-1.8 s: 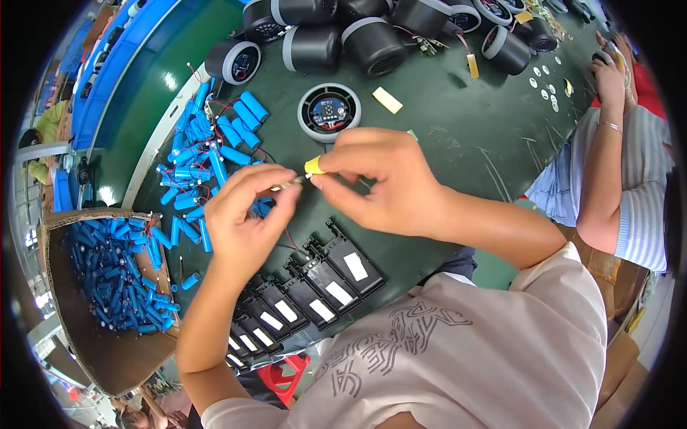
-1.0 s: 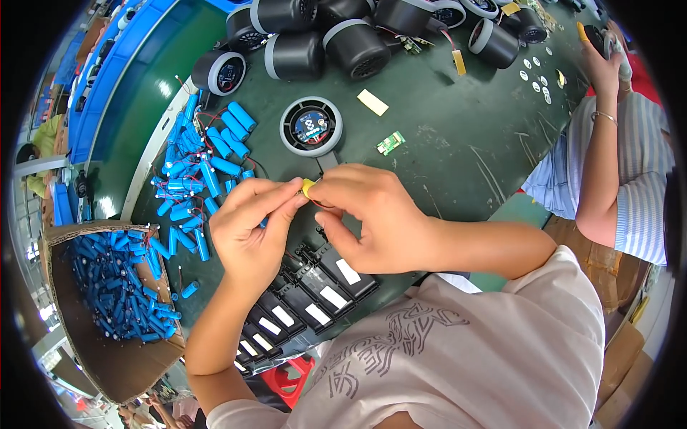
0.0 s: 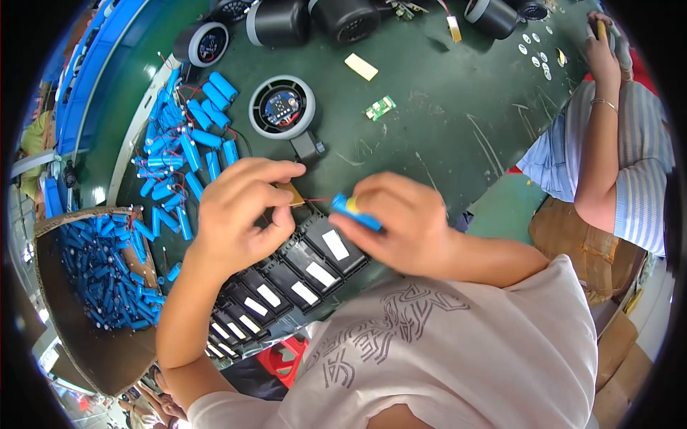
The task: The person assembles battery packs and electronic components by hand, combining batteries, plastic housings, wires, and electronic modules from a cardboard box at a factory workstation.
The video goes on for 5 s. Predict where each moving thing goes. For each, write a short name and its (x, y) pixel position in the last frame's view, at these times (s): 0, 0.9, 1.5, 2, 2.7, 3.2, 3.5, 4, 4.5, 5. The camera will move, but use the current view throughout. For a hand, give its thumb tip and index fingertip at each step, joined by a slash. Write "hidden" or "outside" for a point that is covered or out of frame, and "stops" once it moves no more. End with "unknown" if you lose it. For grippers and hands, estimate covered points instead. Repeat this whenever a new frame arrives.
black fan head with grey rim and wired circuit board: (282, 108) (276, 120) (278, 123) (277, 121) (108, 100) (93, 96) stops
black fan head with grey rim and wired circuit board: (278, 21) (278, 21) (278, 21) (278, 21) (278, 21) (278, 21) (273, 51) (253, 101) (251, 93) (247, 99)
blue battery with wire lead: (356, 212) (348, 221) (348, 221) (348, 221) (99, 78) (104, 58) stops
blue battery with wire lead: hidden hidden hidden hidden hidden (238, 188) (313, 169) (439, 86) (373, 104) (344, 124)
blue battery with wire lead: hidden hidden hidden hidden (243, 198) (282, 187) (310, 181) (345, 189) stops
black plastic housing with adhesive pad: (330, 240) (330, 240) (330, 240) (330, 240) (98, 81) (102, 63) stops
left hand: (283, 200)/(283, 197) (282, 218)/(285, 203) (286, 222)/(295, 207) (281, 218)/(293, 203) (95, 108)/(88, 89) (276, 62)/outside (287, 64)/(284, 21) (277, 140)/(274, 133) (286, 117)/(275, 94) (271, 134)/(265, 110)
right hand: (338, 216)/(356, 207) (305, 144)/(314, 121) (298, 92)/(308, 78) (300, 91)/(310, 79) (268, 189)/(252, 184) (265, 208)/(256, 201) (335, 127)/(328, 122) (402, 86)/(408, 89) (322, 108)/(325, 97) (302, 121)/(302, 109)

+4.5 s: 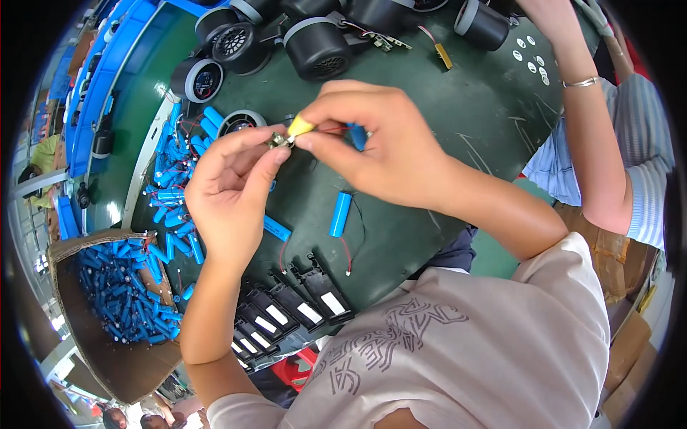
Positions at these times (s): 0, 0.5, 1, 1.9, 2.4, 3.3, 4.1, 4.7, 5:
black fan head with grey rim and wired circuit board: (243, 134) (240, 139) (238, 137) (259, 191) (259, 193) hidden hidden hidden hidden
blue battery with wire lead: (357, 136) (333, 157) (326, 178) (330, 266) (332, 299) hidden hidden hidden hidden
black plastic housing with adhesive pad: hidden hidden hidden hidden hidden hidden (212, 343) (246, 333) (240, 342)
left hand: (278, 152)/(265, 132) (266, 169)/(258, 147) (269, 169)/(263, 150) (271, 294)/(286, 274) (271, 293)/(284, 276) (78, 155)/(66, 141) (200, 344)/(181, 338) (231, 329)/(212, 325) (165, 354)/(161, 355)
right hand: (309, 144)/(311, 133) (293, 155)/(292, 145) (294, 182)/(291, 169) (327, 309)/(334, 297) (295, 229)/(236, 214) (376, 277)/(331, 250) (288, 379)/(254, 374) (358, 325)/(318, 305) (361, 318)/(313, 297)

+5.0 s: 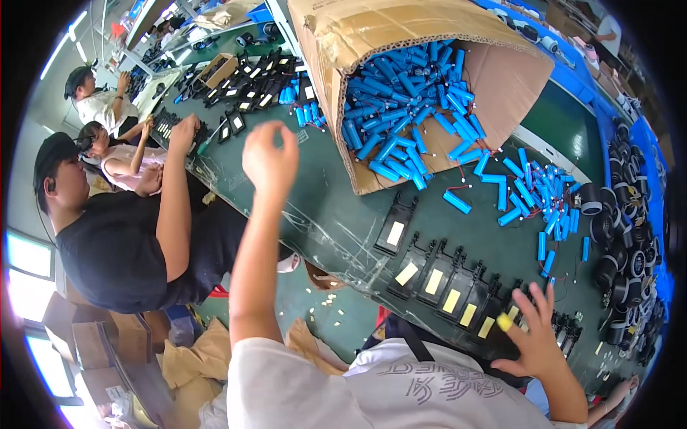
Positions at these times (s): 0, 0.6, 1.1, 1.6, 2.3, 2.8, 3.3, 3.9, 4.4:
black plastic housing with adhesive pad: hidden (263, 141) (341, 227) (354, 228) (391, 271) stops
black plastic housing with adhesive pad: hidden hidden (315, 191) (309, 213) (355, 254) stops
black plastic housing with adhesive pad: hidden hidden (246, 190) (246, 190) (246, 190) (271, 185) (335, 238) stops
left hand: (289, 134)/(281, 127) (270, 149)/(263, 136) (313, 232)/(318, 210) (316, 216)/(313, 198) (349, 210)/(340, 192) (271, 179)/(260, 178) (298, 185)/(289, 189) (261, 137)/(248, 117) (243, 154)/(244, 150)
right hand: (489, 365)/(500, 326) (491, 344)/(504, 305) (376, 298)/(368, 272) (353, 268)/(354, 238) (396, 304)/(391, 278) (390, 304)/(387, 274) (437, 304)/(442, 272) (536, 323)/(550, 290) (574, 347)/(589, 339)

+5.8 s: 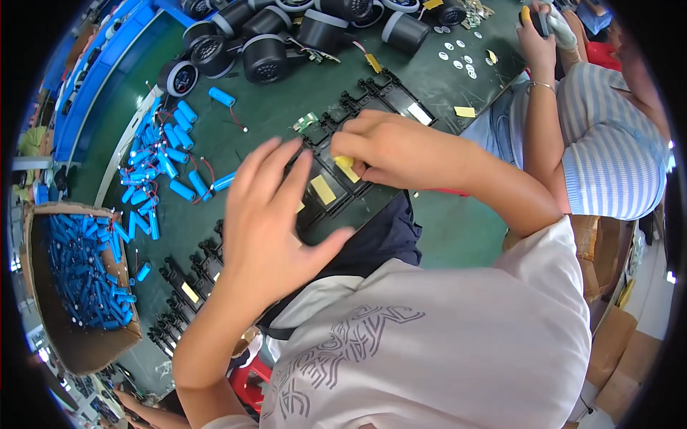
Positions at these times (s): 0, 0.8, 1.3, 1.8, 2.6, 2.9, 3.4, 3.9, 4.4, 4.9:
left hand: (325, 231)/(303, 160) (198, 292)/(143, 232) (332, 214)/(304, 159) (329, 215)/(303, 157) (304, 233)/(269, 172) (307, 233)/(274, 178) (305, 233)/(274, 177) (309, 253)/(267, 181) (302, 259)/(269, 205) (271, 272)/(229, 218)
right hand: (364, 170)/(348, 157) (355, 167)/(340, 136) (334, 212)/(323, 198) (341, 211)/(332, 202) (337, 242)/(314, 231) (308, 223)/(282, 204) (308, 217)/(287, 197) (312, 194)/(289, 158) (311, 257)/(292, 246) (270, 272)/(262, 261)

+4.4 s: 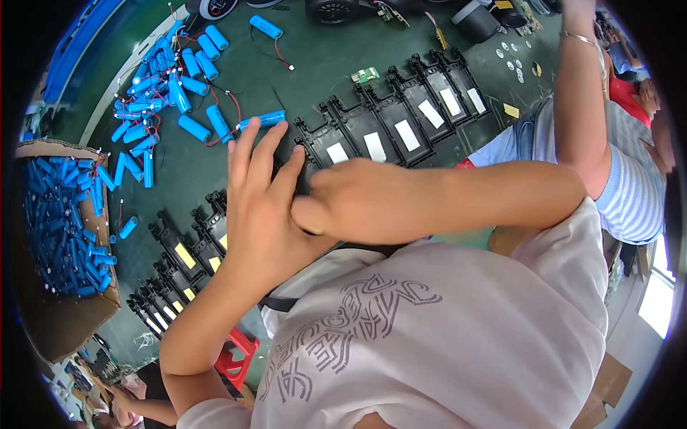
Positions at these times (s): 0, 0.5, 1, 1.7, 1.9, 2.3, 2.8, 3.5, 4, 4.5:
left hand: (325, 223)/(301, 155) (286, 235)/(248, 164) (297, 238)/(266, 174) (272, 234)/(252, 173) (268, 240)/(248, 179) (270, 245)/(238, 175) (257, 259)/(206, 200) (213, 257)/(176, 216) (170, 306)/(146, 282) (175, 297)/(150, 270)
right hand: (338, 222)/(321, 207) (292, 235)/(283, 221) (289, 243)/(273, 235) (272, 243)/(260, 237) (262, 244)/(246, 231) (376, 274)/(365, 263) (423, 223)/(418, 215) (258, 292)/(232, 276) (232, 308)/(220, 296) (235, 305)/(226, 293)

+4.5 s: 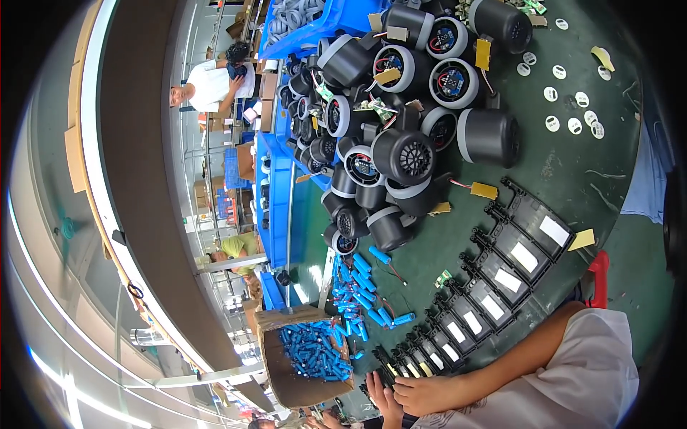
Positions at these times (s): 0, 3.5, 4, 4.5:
left hand: (386, 390)/(376, 374) (387, 382)/(378, 370) (277, 358)/(281, 323) (312, 367)/(326, 334)
right hand: (410, 402)/(406, 396) (405, 421)/(396, 417) (584, 102)/(463, 85) (550, 201)/(523, 235)

